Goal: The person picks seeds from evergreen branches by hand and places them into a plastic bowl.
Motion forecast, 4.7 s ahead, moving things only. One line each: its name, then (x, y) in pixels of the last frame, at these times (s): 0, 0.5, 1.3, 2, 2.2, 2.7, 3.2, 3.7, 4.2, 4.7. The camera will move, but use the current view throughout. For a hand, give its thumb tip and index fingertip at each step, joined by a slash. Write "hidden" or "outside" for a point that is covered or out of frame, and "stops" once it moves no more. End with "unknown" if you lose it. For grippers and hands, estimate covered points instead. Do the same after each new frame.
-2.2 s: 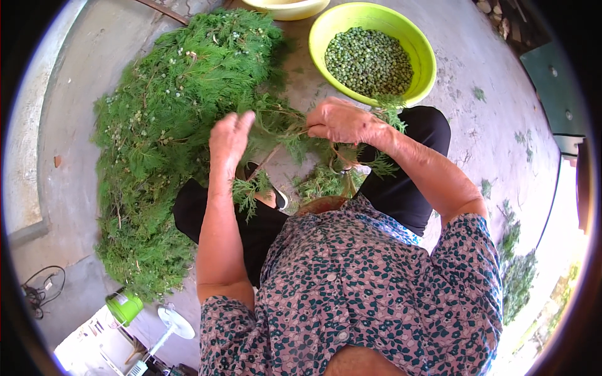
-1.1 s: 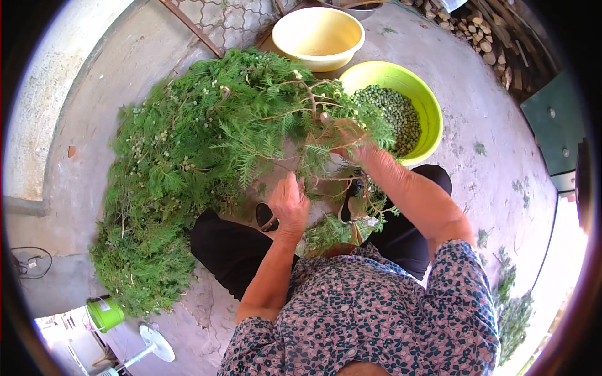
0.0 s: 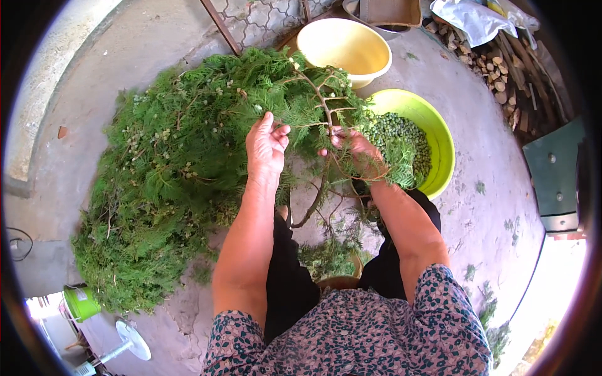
evergreen branch with seed cones: (330, 132) (333, 137) (345, 135) (331, 142) (334, 139) (361, 118) (354, 115) (355, 114) (347, 124) (332, 138)
left hand: (269, 112)/(271, 117) (314, 110)/(314, 114) (327, 117)/(329, 119) (295, 115)/(296, 125) (323, 144)/(321, 136) (337, 165)/(327, 171) (302, 130)/(298, 128) (315, 136)/(319, 126) (298, 120)/(294, 123) (277, 121)/(271, 120)
right hand: (332, 137)/(328, 133) (341, 147)/(345, 150) (345, 109)/(340, 113) (347, 128)/(341, 131) (335, 133)/(335, 140) (359, 116)/(360, 119) (353, 117)/(352, 117) (355, 117)/(355, 118) (346, 128)/(346, 127) (333, 144)/(333, 141)

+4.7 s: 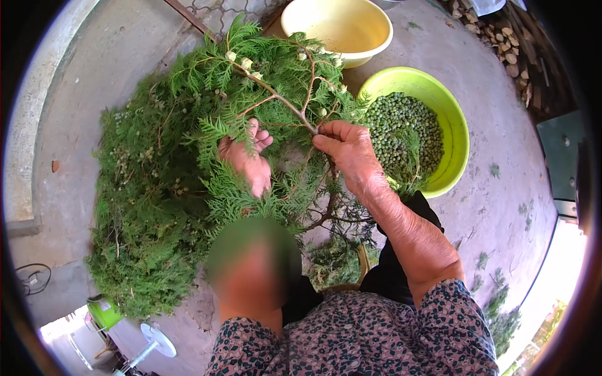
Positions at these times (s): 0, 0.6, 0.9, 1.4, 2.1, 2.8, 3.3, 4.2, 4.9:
evergreen branch with seed cones: (314, 132) (323, 122) (326, 121) (322, 126) (319, 136) (347, 115) (335, 117) (330, 119) (324, 121)
handful of green seed cones: hidden hidden hidden hidden hidden (206, 124) (277, 122) (291, 120) (291, 123)
left hand: (252, 121)/(246, 121) (230, 138)/(239, 128) (243, 116)/(245, 109) (237, 123)/(244, 106) (235, 122)/(228, 119) (180, 122)/(203, 102) (264, 109)/(278, 101) (283, 109)/(290, 105) (273, 109)/(281, 105)
right hand: (315, 138)/(316, 134) (325, 130)/(325, 126) (328, 131)/(328, 128) (323, 136)/(324, 131) (324, 144)/(325, 138) (347, 123)/(349, 118) (327, 123)/(333, 122) (316, 137)/(318, 128) (314, 134)/(315, 136)

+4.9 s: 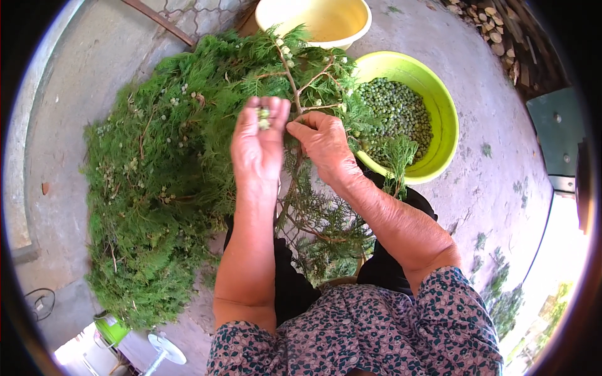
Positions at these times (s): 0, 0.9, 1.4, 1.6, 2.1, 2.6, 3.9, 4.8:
evergreen branch with seed cones: (298, 113) (275, 124) (248, 134) (240, 133) (241, 146) (251, 142) (256, 139) (261, 137)
left hand: (244, 106)/(253, 102) (268, 99)/(264, 88) (237, 92)/(233, 87) (222, 93)/(222, 90) (224, 101)/(223, 95) (234, 99)/(238, 99) (257, 102)/(253, 103) (264, 107)/(257, 107)
right hand: (289, 127)/(291, 129) (266, 171)/(263, 168) (267, 183)/(259, 177) (272, 173)/(263, 167) (281, 140)/(268, 137) (280, 131)/(279, 119) (291, 104)/(287, 97) (307, 95)/(303, 94)

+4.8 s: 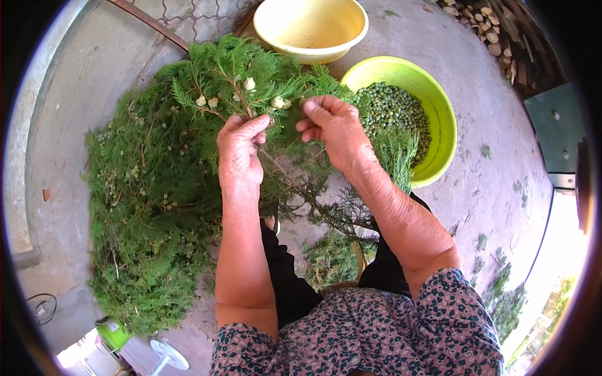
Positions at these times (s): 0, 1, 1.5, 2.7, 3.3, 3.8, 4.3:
evergreen branch with seed cones: (263, 146) (265, 150) (266, 151) (291, 142) (276, 145) (294, 143) (301, 143)
left hand: (266, 116)/(259, 116) (267, 119)/(266, 118) (278, 126)/(278, 120) (277, 135)/(276, 135) (273, 152)/(279, 145) (292, 147)/(293, 141) (303, 151)/(308, 148)
right hand: (308, 103)/(304, 102) (289, 123)/(284, 113) (293, 117)/(293, 111) (309, 150)/(305, 135) (301, 146)/(303, 150) (303, 157)/(302, 159) (309, 154)/(309, 154)

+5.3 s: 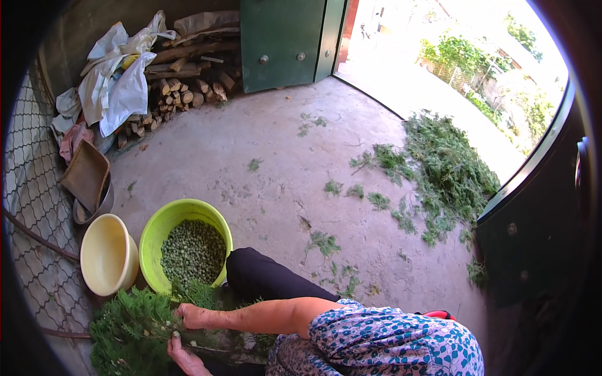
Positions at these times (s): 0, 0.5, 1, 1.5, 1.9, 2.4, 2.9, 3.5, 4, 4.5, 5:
evergreen branch with seed cones: (169, 331) (167, 331) (177, 334) (177, 350) (180, 349) (181, 349) (180, 348) (180, 350) (180, 349) (177, 347) (174, 349)
left hand: (172, 336)/(175, 326) (167, 339)/(170, 329) (170, 336)/(166, 330) (174, 349)/(177, 350) (177, 346)/(178, 345) (178, 344)/(175, 342) (179, 343)/(176, 343) (180, 346)/(177, 343) (175, 344)/(175, 346) (176, 341)/(177, 341) (175, 344)/(172, 343)
right hand: (178, 325)/(175, 324) (179, 331)/(176, 328) (186, 305)/(182, 303) (189, 256)/(182, 274) (172, 266)/(172, 268) (177, 335)/(176, 335) (173, 307)/(169, 305) (176, 343)/(173, 341) (172, 321)/(173, 322) (171, 335)/(166, 332) (175, 341)/(168, 336)

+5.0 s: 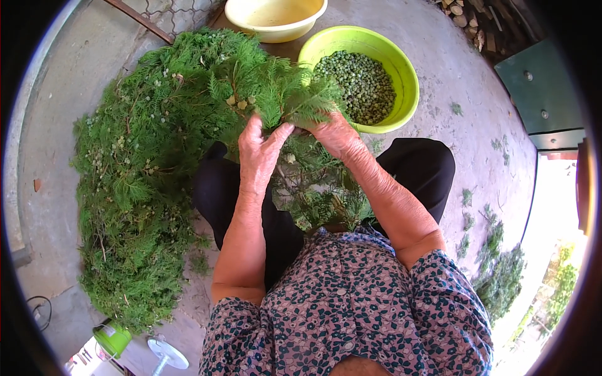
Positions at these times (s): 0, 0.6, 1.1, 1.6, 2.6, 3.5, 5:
evergreen branch with seed cones: (277, 124) (270, 131) (257, 130) stops
handful of green seed cones: hidden (285, 124) (297, 117) (292, 126) (292, 127) hidden hidden
left hand: (289, 123)/(283, 119) (271, 121)/(268, 114) (260, 117)/(257, 114) (264, 113)/(268, 109) (278, 126)/(275, 118) (274, 124)/(272, 119) (278, 123)/(274, 111)
right hand: (294, 122)/(291, 109) (290, 118)/(284, 112) (306, 102)/(297, 101) (305, 99)/(283, 99) (293, 109)/(283, 105) (286, 118)/(280, 112) (321, 86)/(280, 99)

